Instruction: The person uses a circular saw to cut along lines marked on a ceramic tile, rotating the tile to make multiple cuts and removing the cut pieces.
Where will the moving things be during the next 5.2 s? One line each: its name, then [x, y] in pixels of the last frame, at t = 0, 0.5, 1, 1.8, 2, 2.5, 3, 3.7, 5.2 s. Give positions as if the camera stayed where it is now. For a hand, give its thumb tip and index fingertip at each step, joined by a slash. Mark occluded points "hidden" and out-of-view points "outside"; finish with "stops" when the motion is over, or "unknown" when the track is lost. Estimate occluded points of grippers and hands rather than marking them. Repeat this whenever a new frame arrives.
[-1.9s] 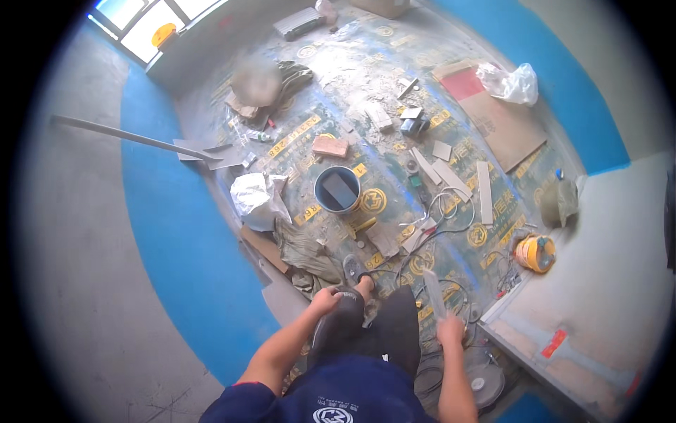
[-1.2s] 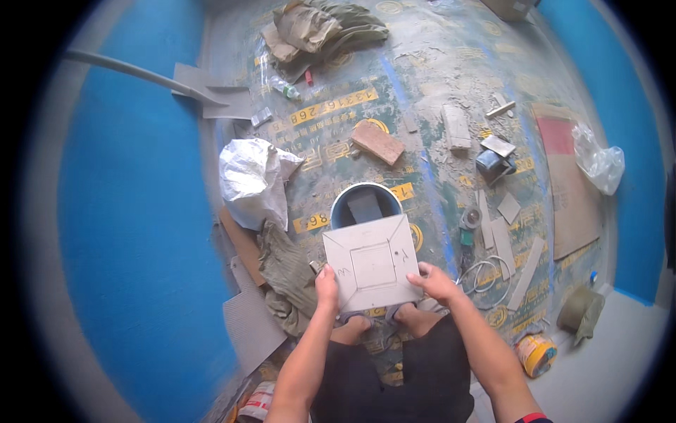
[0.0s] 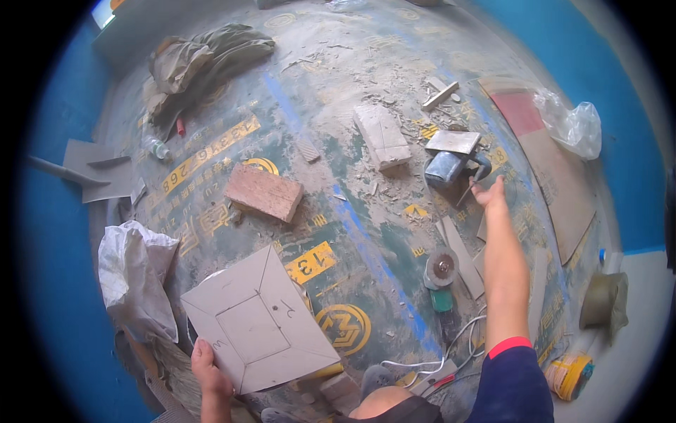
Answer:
square ceramic tile with marked lines: [255, 325] [267, 320] [274, 309] [255, 321] [251, 321] [246, 322] [242, 323] stops
blue and grey circular saw: [453, 164] [442, 164] outside outside outside [137, 419] [141, 412] [142, 408] [134, 401]
left hand: [203, 339]/[214, 328] [214, 334]/[221, 325] [223, 325]/[237, 319] [222, 320]/[239, 325] [221, 321]/[236, 326] [218, 322]/[233, 326] stops
right hand: [504, 173]/[486, 178] [473, 146]/[471, 147] [553, 220]/[529, 215] [270, 413]/[266, 356] [273, 401]/[267, 350] [269, 395]/[261, 343] [262, 394]/[266, 367] [250, 398]/[247, 337] [243, 376]/[237, 332]

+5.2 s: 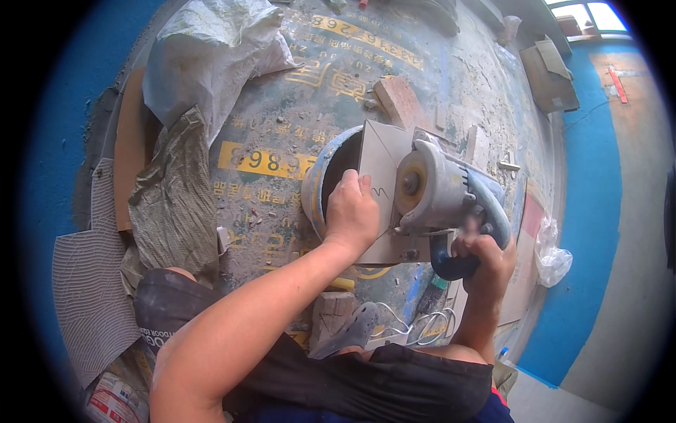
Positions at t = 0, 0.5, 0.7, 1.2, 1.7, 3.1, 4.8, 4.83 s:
square ceramic tile with marked lines: [393, 195] [393, 195] [393, 194] [395, 194] [395, 194] [398, 192] [379, 210] [374, 211]
blue and grey circular saw: [448, 198] [448, 198] [448, 198] [449, 203] [448, 208] [443, 205] [519, 271] [517, 271]
left hand: [366, 177]/[361, 189] [367, 176]/[363, 187] [367, 175]/[364, 186] [369, 173]/[365, 184] [370, 172]/[366, 183] [370, 173]/[366, 184] [400, 142]/[382, 145] [404, 146]/[387, 147]
right hand: [478, 238]/[473, 204] [477, 235]/[475, 219] [477, 236]/[475, 220] [481, 238]/[478, 223] [479, 243]/[476, 226] [476, 234]/[474, 221] [530, 318]/[532, 297] [529, 319]/[531, 297]

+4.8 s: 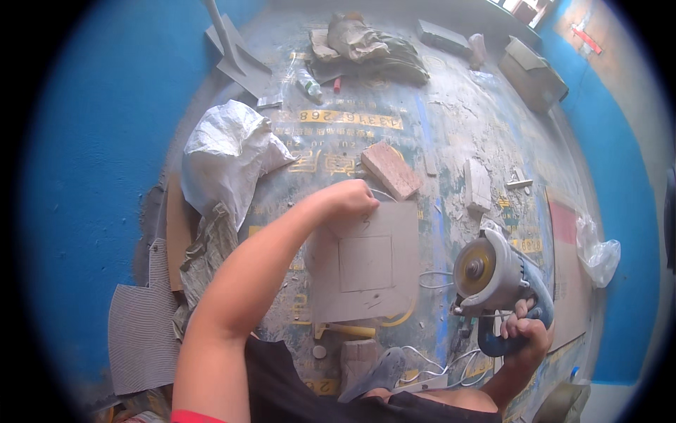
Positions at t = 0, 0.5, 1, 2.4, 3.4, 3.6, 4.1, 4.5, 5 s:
square ceramic tile with marked lines: [364, 262] [376, 256] [379, 255] [376, 250] stops
blue and grey circular saw: [502, 280] [501, 282] [458, 261] [409, 243] [406, 240] [405, 240] [404, 240] [403, 243] [403, 249]
left hand: [373, 205]/[364, 209] [387, 207]/[376, 207] [334, 241]/[328, 246] [348, 256]/[343, 251] [350, 257]/[344, 252] [348, 265]/[344, 253] [352, 257]/[346, 251] [352, 256]/[345, 252] [347, 267]/[344, 251]
right hand: [527, 324]/[530, 301] [527, 320]/[526, 302] [489, 296]/[490, 275] [428, 274]/[434, 241] [428, 270]/[432, 234] [428, 268]/[433, 245] [428, 266]/[433, 248] [428, 268]/[434, 252] [430, 273]/[435, 257]

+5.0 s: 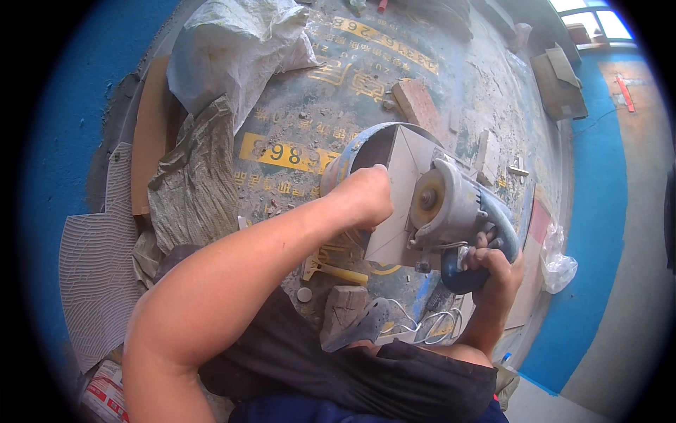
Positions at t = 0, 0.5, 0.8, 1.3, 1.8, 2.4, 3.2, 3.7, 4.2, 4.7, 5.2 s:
square ceramic tile with marked lines: [410, 199] [410, 199] [410, 198] [411, 198] [412, 197] [411, 198] [412, 197] [420, 201] [394, 202] [405, 208] [409, 203]
blue and grey circular saw: [461, 215] [459, 217] [458, 219] [456, 223] [456, 224] [454, 215] [460, 218] [526, 261] [521, 275] [508, 262] [480, 224]
left hand: [377, 212]/[373, 191] [378, 204]/[374, 192] [378, 206]/[375, 191] [384, 198]/[376, 190] [382, 214]/[372, 199] [378, 219]/[371, 200] [376, 218]/[368, 202] [380, 175]/[379, 178] [423, 153]/[411, 150] [361, 176]/[344, 176] [375, 189]/[368, 185]
right hand: [486, 251]/[489, 234] [485, 255]/[487, 236] [483, 257]/[486, 239] [482, 260]/[484, 242] [482, 259]/[482, 242] [484, 244]/[483, 230] [492, 253]/[493, 235] [541, 306]/[543, 286] [528, 312]/[531, 298] [524, 297]/[522, 279] [492, 268]/[494, 238]

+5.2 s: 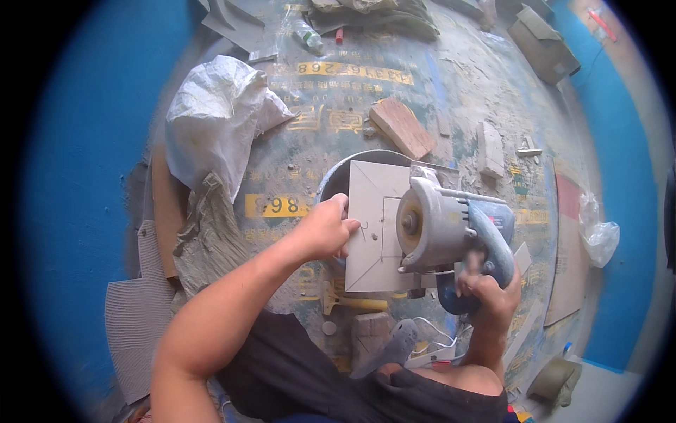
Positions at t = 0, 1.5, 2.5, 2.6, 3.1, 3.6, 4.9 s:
blue and grey circular saw: [455, 233] [431, 224] [429, 219] [429, 220] [428, 219] [427, 223] [422, 238]
left hand: [355, 223]/[350, 220] [361, 222]/[352, 217] [364, 224]/[353, 214] [364, 224]/[353, 214] [364, 222]/[354, 216] [363, 222]/[355, 216] [363, 237]/[355, 218]
right hand: [476, 277]/[478, 243] [457, 267]/[463, 217] [459, 253]/[459, 213] [460, 252]/[460, 213] [460, 252]/[457, 221] [458, 255]/[456, 223] [454, 270]/[456, 252]

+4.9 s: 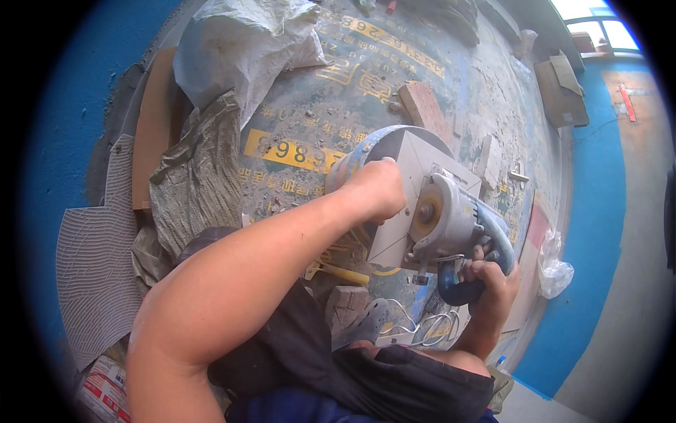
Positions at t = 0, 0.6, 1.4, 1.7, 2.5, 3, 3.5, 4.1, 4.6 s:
blue and grey circular saw: [457, 226] [458, 219] [463, 226] [521, 258] [520, 284] [503, 261] [481, 233] [479, 224] [479, 222]
left hand: [388, 208]/[381, 188] [388, 209]/[381, 187] [386, 194]/[377, 184] [380, 189]/[367, 178] [437, 154]/[434, 152] [384, 186]/[366, 178] [396, 193]/[383, 180] [400, 197]/[385, 177] [400, 197]/[387, 178]
right hand: [483, 263]/[484, 247] [484, 250]/[484, 234] [490, 259]/[491, 243] [537, 309]/[540, 287] [526, 321]/[529, 306] [517, 298]/[517, 278] [496, 272]/[498, 241] [494, 264]/[495, 230] [494, 262]/[495, 226]

